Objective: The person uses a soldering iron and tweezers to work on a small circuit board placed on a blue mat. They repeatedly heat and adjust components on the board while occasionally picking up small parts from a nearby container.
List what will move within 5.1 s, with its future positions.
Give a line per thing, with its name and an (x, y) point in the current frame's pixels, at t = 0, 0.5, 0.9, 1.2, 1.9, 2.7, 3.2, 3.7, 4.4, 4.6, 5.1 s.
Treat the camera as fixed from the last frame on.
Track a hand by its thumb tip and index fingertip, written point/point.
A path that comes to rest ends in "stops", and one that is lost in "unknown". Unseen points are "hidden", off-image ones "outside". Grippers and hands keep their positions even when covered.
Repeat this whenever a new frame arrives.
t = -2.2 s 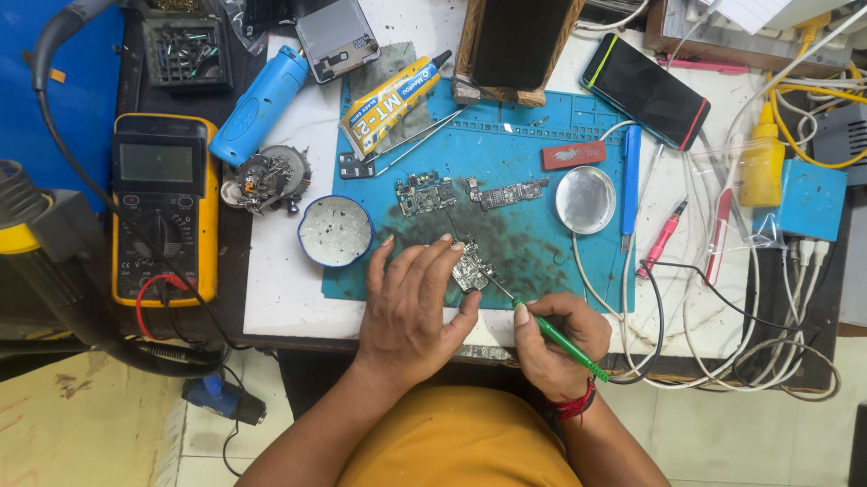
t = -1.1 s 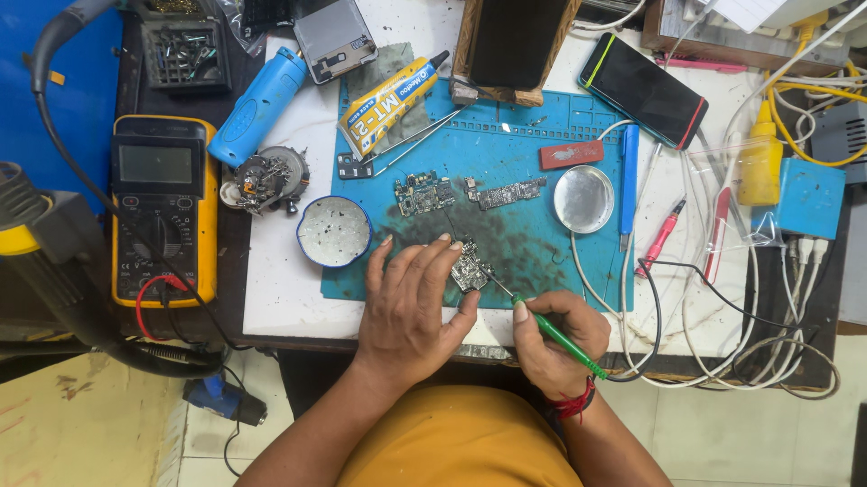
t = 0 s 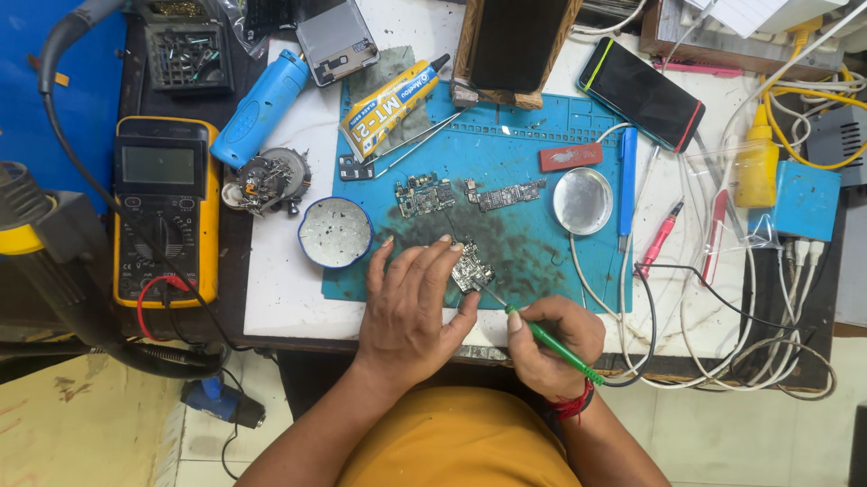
green-handled soldering iron: (550, 341) (559, 334) (557, 330) (555, 335) (548, 330) (550, 331) (565, 330) (558, 338) stops
left hand: (473, 297)/(455, 247) (472, 294)/(449, 246) (457, 290)/(458, 246) (461, 287)/(458, 243) stops
right hand: (516, 312)/(527, 315) (531, 304)/(539, 302) (530, 302)/(540, 296) (526, 306)/(535, 303) (518, 303)/(527, 299) (522, 303)/(532, 304) (536, 307)/(544, 300) (529, 308)/(537, 307) stops

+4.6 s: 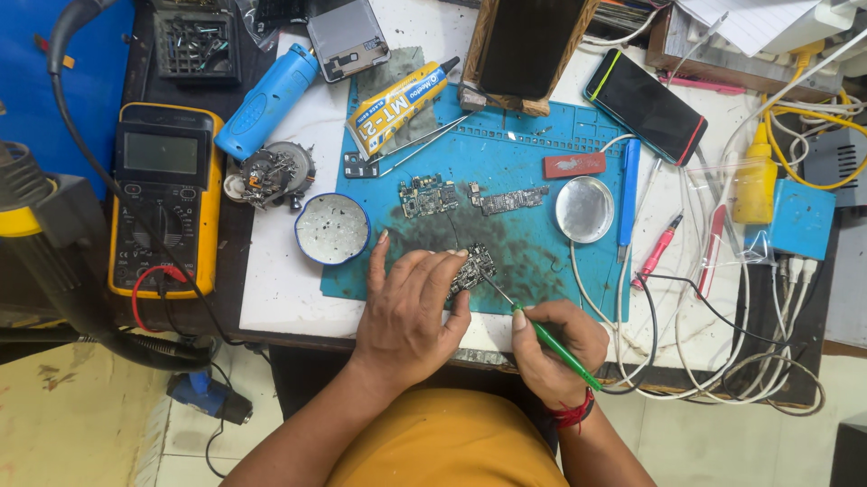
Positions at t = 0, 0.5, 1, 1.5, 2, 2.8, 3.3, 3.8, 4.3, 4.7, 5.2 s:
green-handled soldering iron: (549, 341) (551, 343) (551, 348) (546, 349) (546, 349) (548, 349) (548, 349) (546, 349) (548, 351) (588, 340) (555, 336)
right hand: (522, 313)/(531, 312) (525, 314)/(534, 315) (524, 320)/(532, 319) (516, 320)/(527, 322) (516, 319)/(527, 321) (519, 319)/(531, 323) (520, 319)/(529, 323) (517, 321)/(529, 324) (519, 321)/(530, 325) (559, 308)/(568, 309) (532, 313)/(541, 302)

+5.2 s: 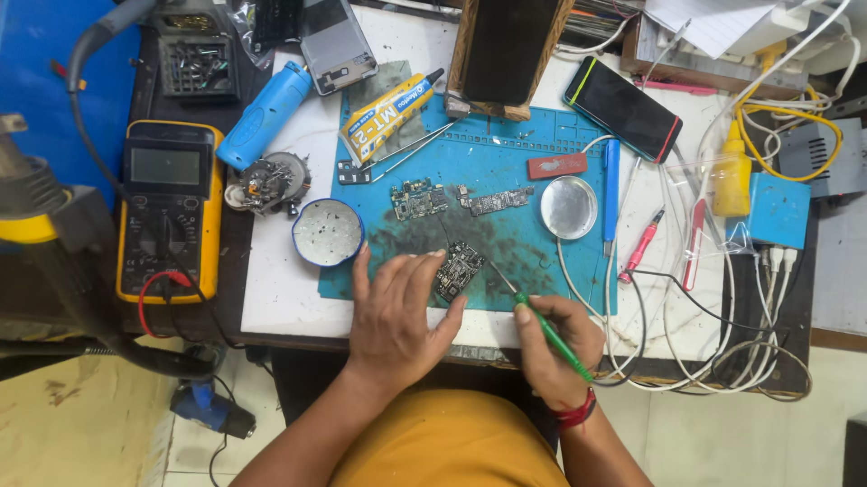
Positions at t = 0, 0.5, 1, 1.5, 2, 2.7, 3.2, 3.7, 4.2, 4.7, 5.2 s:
green-handled soldering iron: (549, 333) (544, 346) (542, 349) (542, 349) (542, 347) (544, 343) stops
right hand: (525, 310)/(534, 299) (517, 322)/(528, 319) (517, 323)/(527, 321) (514, 324)/(524, 323) (516, 322)/(525, 321) (519, 315)/(527, 314) stops

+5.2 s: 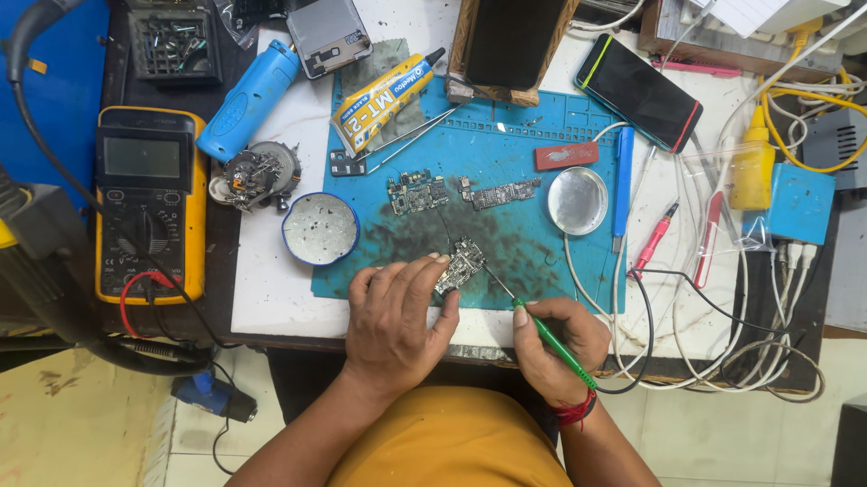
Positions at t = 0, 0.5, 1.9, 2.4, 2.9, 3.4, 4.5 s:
left hand: (453, 294)/(440, 258) (454, 294)/(440, 258) (471, 312)/(466, 286) stops

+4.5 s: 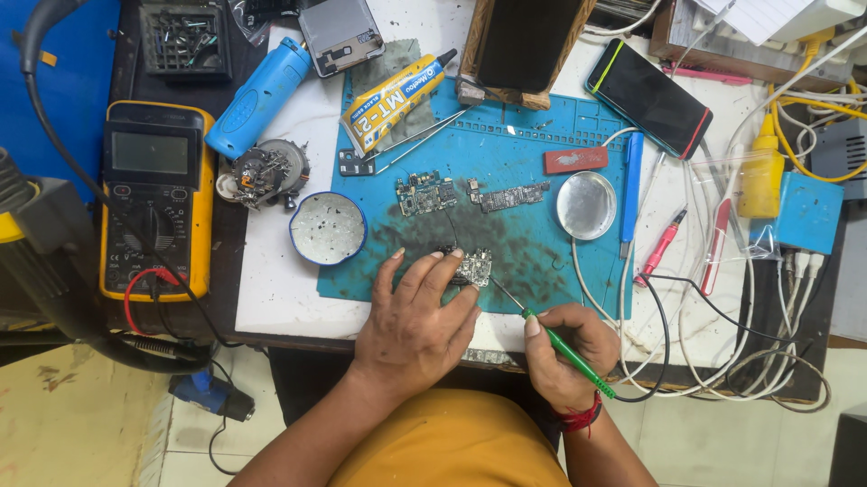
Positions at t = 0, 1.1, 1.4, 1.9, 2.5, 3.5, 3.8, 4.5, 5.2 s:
green-handled soldering iron: (561, 346) (558, 344) (558, 343) (553, 337) (577, 332) (547, 341) stops
left hand: (476, 315)/(473, 289) (476, 316)/(473, 289) (475, 315)/(472, 289) (476, 314)/(472, 289) (449, 292)/(441, 248) (457, 298)/(453, 265) stops
right hand: (535, 318)/(545, 318) (532, 315)/(542, 314) (531, 313)/(541, 312) (528, 310)/(540, 305) (552, 302)/(560, 298) (518, 314)/(530, 308) stops

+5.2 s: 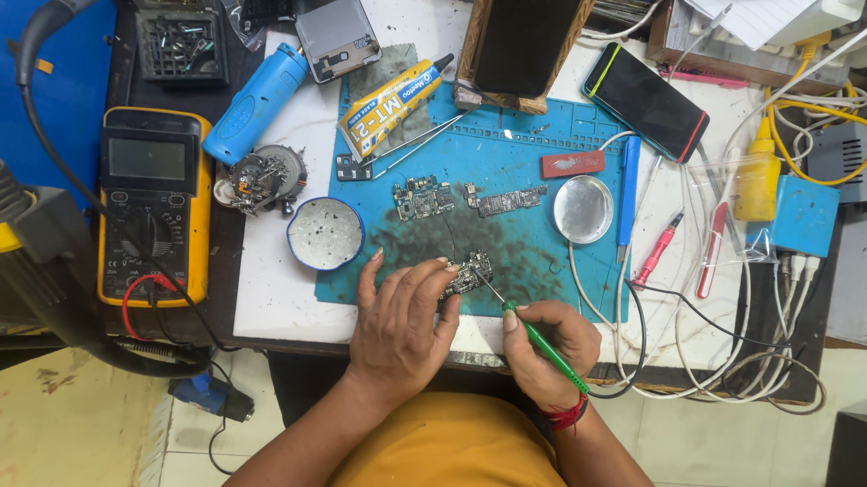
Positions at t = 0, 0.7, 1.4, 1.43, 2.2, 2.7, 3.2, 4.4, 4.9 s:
green-handled soldering iron: (540, 342) (539, 342) (543, 345) (542, 345) (544, 344) (543, 342) (543, 342) (542, 343) (565, 334)
right hand: (513, 313)/(523, 310) (511, 313)/(521, 309) (514, 314)/(525, 315) (514, 314)/(524, 314) (516, 314)/(527, 314) (517, 312)/(528, 310) (517, 312)/(527, 311) (515, 311)/(524, 310) (535, 308)/(544, 301)

